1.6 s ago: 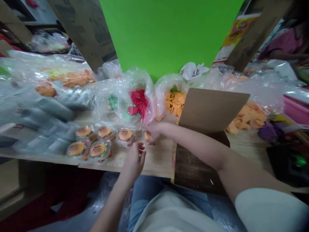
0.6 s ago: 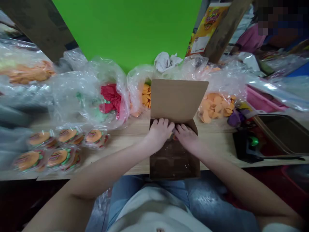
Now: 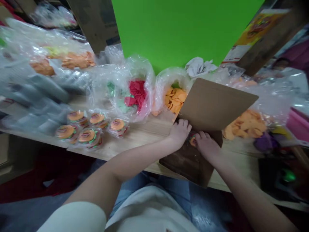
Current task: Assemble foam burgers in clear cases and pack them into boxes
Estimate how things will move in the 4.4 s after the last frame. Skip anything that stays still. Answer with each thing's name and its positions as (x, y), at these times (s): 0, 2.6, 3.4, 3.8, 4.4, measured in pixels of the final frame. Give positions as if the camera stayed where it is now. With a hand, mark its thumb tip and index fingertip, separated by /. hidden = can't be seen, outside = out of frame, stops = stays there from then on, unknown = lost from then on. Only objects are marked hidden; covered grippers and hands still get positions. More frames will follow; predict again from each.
foam burger in clear case: (195, 140) hidden hidden (201, 138) (201, 138)
foam burger in clear case: (98, 119) (118, 110) (157, 130) (197, 167) (196, 167)
foam burger in clear case: (76, 116) (76, 116) (80, 116) (141, 134) (177, 156)
left hand: (187, 131)/(189, 128) (113, 118)/(120, 111) (81, 122)/(77, 113) (136, 143)/(140, 117) (166, 144)/(168, 132)

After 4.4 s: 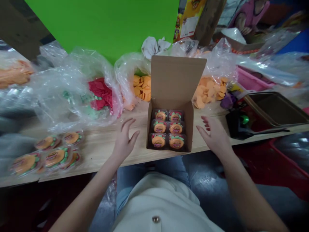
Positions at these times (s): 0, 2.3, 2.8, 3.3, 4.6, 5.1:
clear plastic divider tray: hidden hidden hidden (227, 128) (170, 123) (169, 127)
left hand: (140, 133)/(138, 121) (157, 144)/(159, 134) (194, 138)/(194, 118) (154, 122)/(154, 123) (153, 130)/(147, 125) (156, 141)/(144, 127)

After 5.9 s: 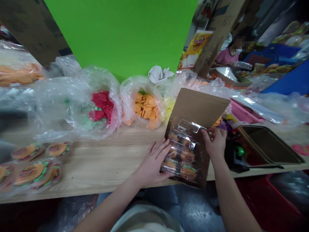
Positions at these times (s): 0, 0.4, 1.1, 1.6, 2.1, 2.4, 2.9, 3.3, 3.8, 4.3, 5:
cardboard display box with yellow printed lid: (187, 147) (189, 147) (161, 141) (146, 137) (144, 136) (145, 135) (144, 134) (145, 137) (143, 139) (145, 140) (144, 137)
foam burger in clear case: (185, 141) (191, 142) (167, 136) (154, 132) (153, 133) (155, 132) (153, 134) (153, 134) (153, 135) (153, 134) (154, 132)
foam burger in clear case: (170, 136) (176, 136) (152, 133) (140, 131) (139, 131) (140, 131) (138, 132) (139, 131) stops
foam burger in clear case: (188, 157) (189, 155) (166, 149) (153, 144) hidden hidden hidden (152, 145) (151, 146) (151, 147) (153, 144)
foam burger in clear case: (159, 148) (156, 148) (150, 146) (137, 143) (136, 143) (136, 143) (136, 143) (136, 143) (135, 143) hidden hidden
foam burger in clear case: (188, 173) (189, 170) (165, 166) (151, 159) hidden hidden hidden (150, 160) (148, 162) (148, 163) (149, 160)
foam burger in clear case: (169, 166) (161, 164) (146, 162) (134, 157) stops
clear plastic divider tray: (183, 150) (185, 154) (159, 151) (144, 146) (143, 144) (143, 144) (143, 142) (143, 146) (141, 147) (143, 148) (143, 145)
left hand: (172, 174)/(171, 147) (179, 171)/(178, 153) (143, 171)/(152, 159) (124, 166)/(129, 151) (117, 167)/(120, 151) (116, 165)/(119, 151) (133, 168)/(134, 150) (132, 170)/(141, 157) (130, 165)/(137, 148) (134, 164)/(139, 145) (131, 154)/(136, 139)
right hand: (202, 131)/(207, 131) (198, 134)/(204, 134) (178, 141)/(181, 130) (157, 167)/(152, 155) (134, 171)/(128, 156) (136, 165)/(130, 157) (134, 167)/(131, 160) (159, 157)/(157, 147) (156, 165)/(159, 152) (142, 129)/(145, 124) (154, 157)/(160, 143)

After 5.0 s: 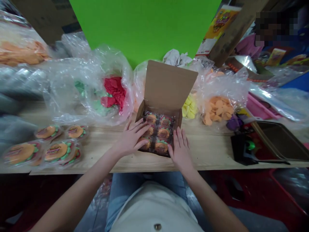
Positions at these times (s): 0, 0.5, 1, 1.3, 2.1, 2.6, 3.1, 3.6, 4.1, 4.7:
foam burger in clear case: (47, 132) (47, 132) (43, 130) (41, 120) (151, 115) stops
foam burger in clear case: (75, 131) (75, 131) (68, 134) (60, 120) (166, 117) stops
foam burger in clear case: (21, 153) (21, 153) (21, 153) (21, 153) (21, 153) (21, 153) (18, 155) (147, 124) (146, 129) (146, 129)
foam burger in clear case: (57, 151) (57, 151) (57, 151) (57, 151) (57, 151) (57, 151) (39, 159) (165, 128) (164, 132) (164, 132)
foam burger in clear case: hidden hidden hidden hidden hidden hidden hidden (8, 170) (16, 167) (23, 165)
foam burger in clear case: hidden hidden hidden hidden hidden hidden hidden (52, 164) (52, 164) (61, 167)
left hand: (147, 141)/(151, 127) (82, 143)/(82, 128) (55, 132)/(47, 129) (42, 126)/(33, 116) (150, 120)/(161, 103) (69, 147)/(74, 122) (28, 165)/(31, 139) (145, 133)/(152, 113) (62, 135)/(61, 113) (30, 179)/(35, 149)
right hand: (168, 145)/(173, 132) (145, 135)/(143, 128) (67, 143)/(62, 128) (60, 125)/(51, 114) (173, 119)/(168, 106) (157, 120)/(151, 108) (52, 169)/(28, 143) (164, 135)/(160, 116) (164, 129)/(160, 113) (64, 177)/(50, 155)

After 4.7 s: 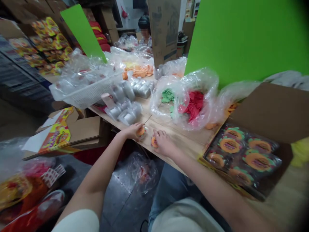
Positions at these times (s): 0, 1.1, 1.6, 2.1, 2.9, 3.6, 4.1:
cardboard display box with yellow printed lid: (249, 150) (249, 150) (249, 150) (249, 150) (249, 150) (243, 142) (244, 142)
foam burger in clear case: (260, 145) (260, 145) (260, 145) (260, 145) (260, 145) (255, 140) (258, 140)
foam burger in clear case: (230, 145) (227, 141) (225, 151) (220, 157) (220, 157) (221, 154) (220, 154)
foam burger in clear case: (259, 161) (259, 161) (259, 161) (259, 161) (259, 161) (255, 155) (257, 156)
foam burger in clear case: (141, 131) (212, 120) (225, 128) (237, 135) (242, 144) (230, 141) (231, 140)
foam burger in clear case: (155, 142) (253, 176) stops
left hand: (139, 140)/(143, 124) (209, 130)/(207, 110) unknown
right hand: (156, 149)/(153, 131) (228, 144)/(234, 133) (230, 154)/(233, 141) (258, 160)/(252, 148) outside/(302, 166) (284, 192)/(283, 181) (271, 189)/(276, 181)

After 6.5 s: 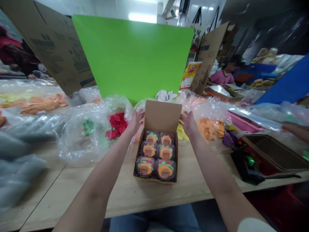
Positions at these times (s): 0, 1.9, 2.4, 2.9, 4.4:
cardboard display box with yellow printed lid: (158, 147) hidden hidden (172, 179) (172, 179)
clear plastic wrapping bag: hidden hidden (266, 108) (188, 131) outside

